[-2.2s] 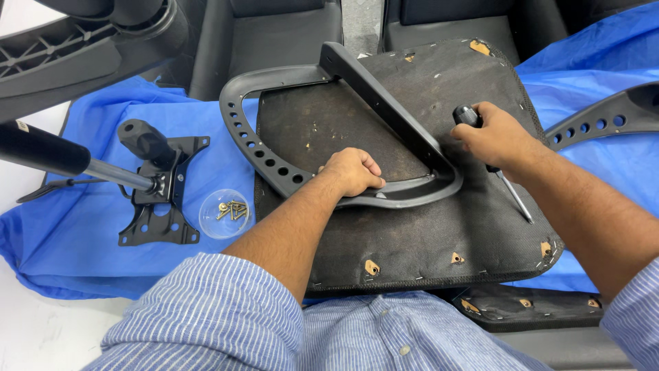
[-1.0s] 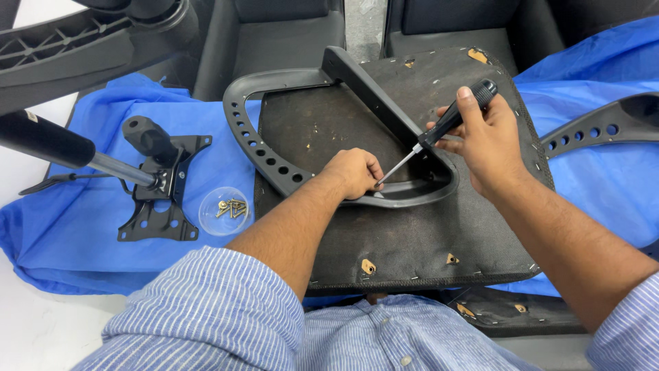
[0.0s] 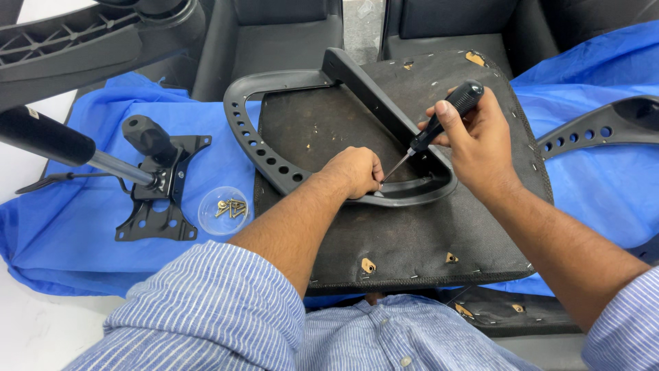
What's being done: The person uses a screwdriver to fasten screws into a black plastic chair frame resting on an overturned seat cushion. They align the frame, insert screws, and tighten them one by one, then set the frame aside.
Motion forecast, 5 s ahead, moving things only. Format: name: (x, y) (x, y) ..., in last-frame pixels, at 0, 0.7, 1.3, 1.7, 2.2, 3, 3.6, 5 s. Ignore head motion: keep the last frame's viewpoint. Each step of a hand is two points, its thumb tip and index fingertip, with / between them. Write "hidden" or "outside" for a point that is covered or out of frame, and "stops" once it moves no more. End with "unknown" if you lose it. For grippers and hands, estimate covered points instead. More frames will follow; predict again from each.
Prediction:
black-handled screwdriver: (428, 134) (424, 136) (422, 141) (420, 146) (416, 150) (417, 159) (419, 161) (434, 153)
right hand: (443, 104)/(449, 104) (431, 110)/(440, 99) (433, 118)/(437, 101) (426, 125)/(440, 110) (418, 136)/(428, 113) (431, 155)/(431, 127) (431, 145)/(438, 127) (451, 135)/(462, 115)

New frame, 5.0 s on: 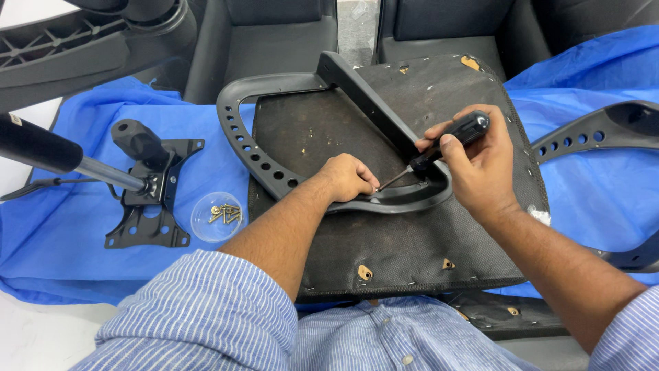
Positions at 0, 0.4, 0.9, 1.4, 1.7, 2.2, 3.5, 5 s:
black-handled screwdriver: (430, 156) (428, 155) (410, 157) (408, 163) (414, 157) (408, 160) (409, 155) (390, 154)
left hand: (373, 192)/(376, 187) (374, 189)/(377, 187) (373, 189)/(375, 187) (371, 198)/(371, 197) (375, 193)/(375, 194) (386, 215)/(376, 201) (387, 227)/(378, 191) (383, 230)/(377, 192)
right hand: (447, 138)/(458, 118) (443, 137)/(457, 119) (409, 151)/(423, 118) (421, 146)/(416, 130) (424, 138)/(421, 122) (411, 145)/(418, 126) (425, 134)/(404, 135) (405, 120)/(377, 137)

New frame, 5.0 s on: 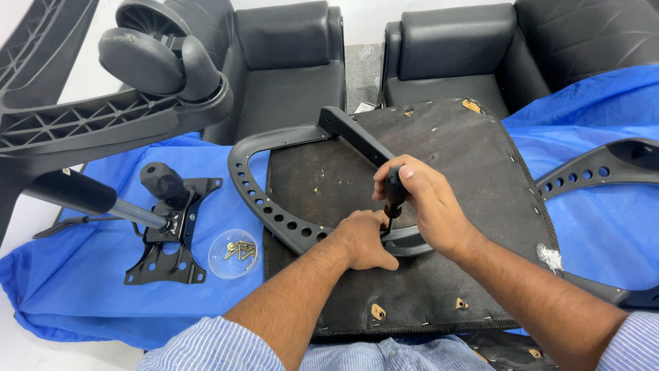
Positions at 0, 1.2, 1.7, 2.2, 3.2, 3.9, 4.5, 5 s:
right hand: (406, 166)/(380, 181) (412, 161)/(379, 168) (390, 168)/(378, 178) (417, 164)/(387, 179) (392, 171)/(375, 187) (393, 169)/(374, 185) (395, 171)/(371, 187) (384, 184)/(370, 196)

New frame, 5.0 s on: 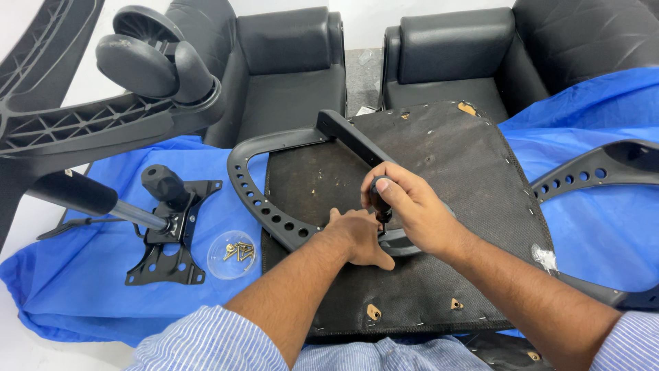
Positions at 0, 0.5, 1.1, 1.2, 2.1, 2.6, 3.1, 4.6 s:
right hand: (379, 182)/(366, 194) (383, 178)/(365, 188) (368, 201)/(361, 205) (369, 199)/(361, 205) (382, 187)/(368, 198) (394, 172)/(368, 188) (394, 170)/(370, 189) (388, 172)/(365, 186)

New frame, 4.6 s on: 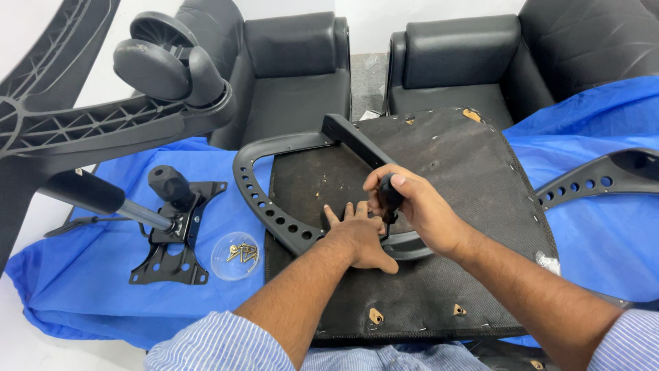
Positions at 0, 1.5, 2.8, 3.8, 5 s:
black-handled screwdriver: (389, 201) (413, 196) (402, 195) (398, 206) (399, 216)
left hand: (385, 274)/(381, 232) (388, 265)/(377, 226) (390, 265)/(372, 228) (377, 253)/(374, 235) (398, 268)/(373, 233)
right hand: (392, 176)/(369, 190) (438, 161)/(411, 166) (419, 160)/(393, 166) (404, 211)/(400, 190) (406, 231)/(415, 203)

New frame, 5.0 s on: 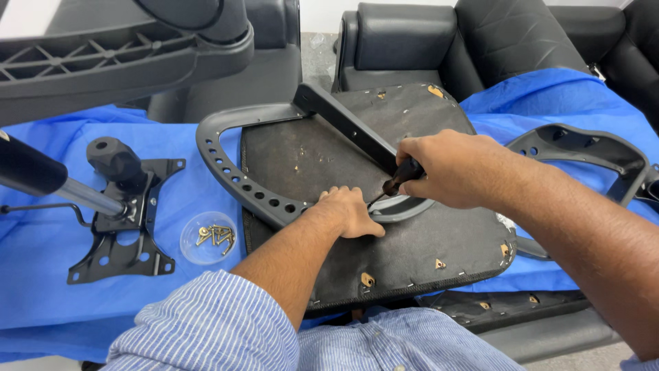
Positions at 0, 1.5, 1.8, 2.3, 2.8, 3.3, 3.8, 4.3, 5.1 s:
black-handled screwdriver: (396, 181) (386, 185) (385, 189) (384, 179) (385, 173) (387, 174) (380, 178) (382, 176) (393, 181)
left hand: (383, 236)/(354, 206) (363, 251)/(353, 214) (362, 250)/(352, 215) (364, 250)/(354, 214) (365, 251)/(354, 213) (365, 251)/(353, 213) (363, 251)/(353, 213) (364, 250)/(354, 213) (370, 250)/(359, 211)
right hand: (406, 195)/(410, 168) (388, 194)/(403, 172) (377, 169)/(383, 158) (375, 156)/(369, 176) (390, 140)/(371, 163) (392, 147)/(367, 170) (381, 155)/(361, 163) (381, 151)/(362, 170) (393, 157)/(373, 173)

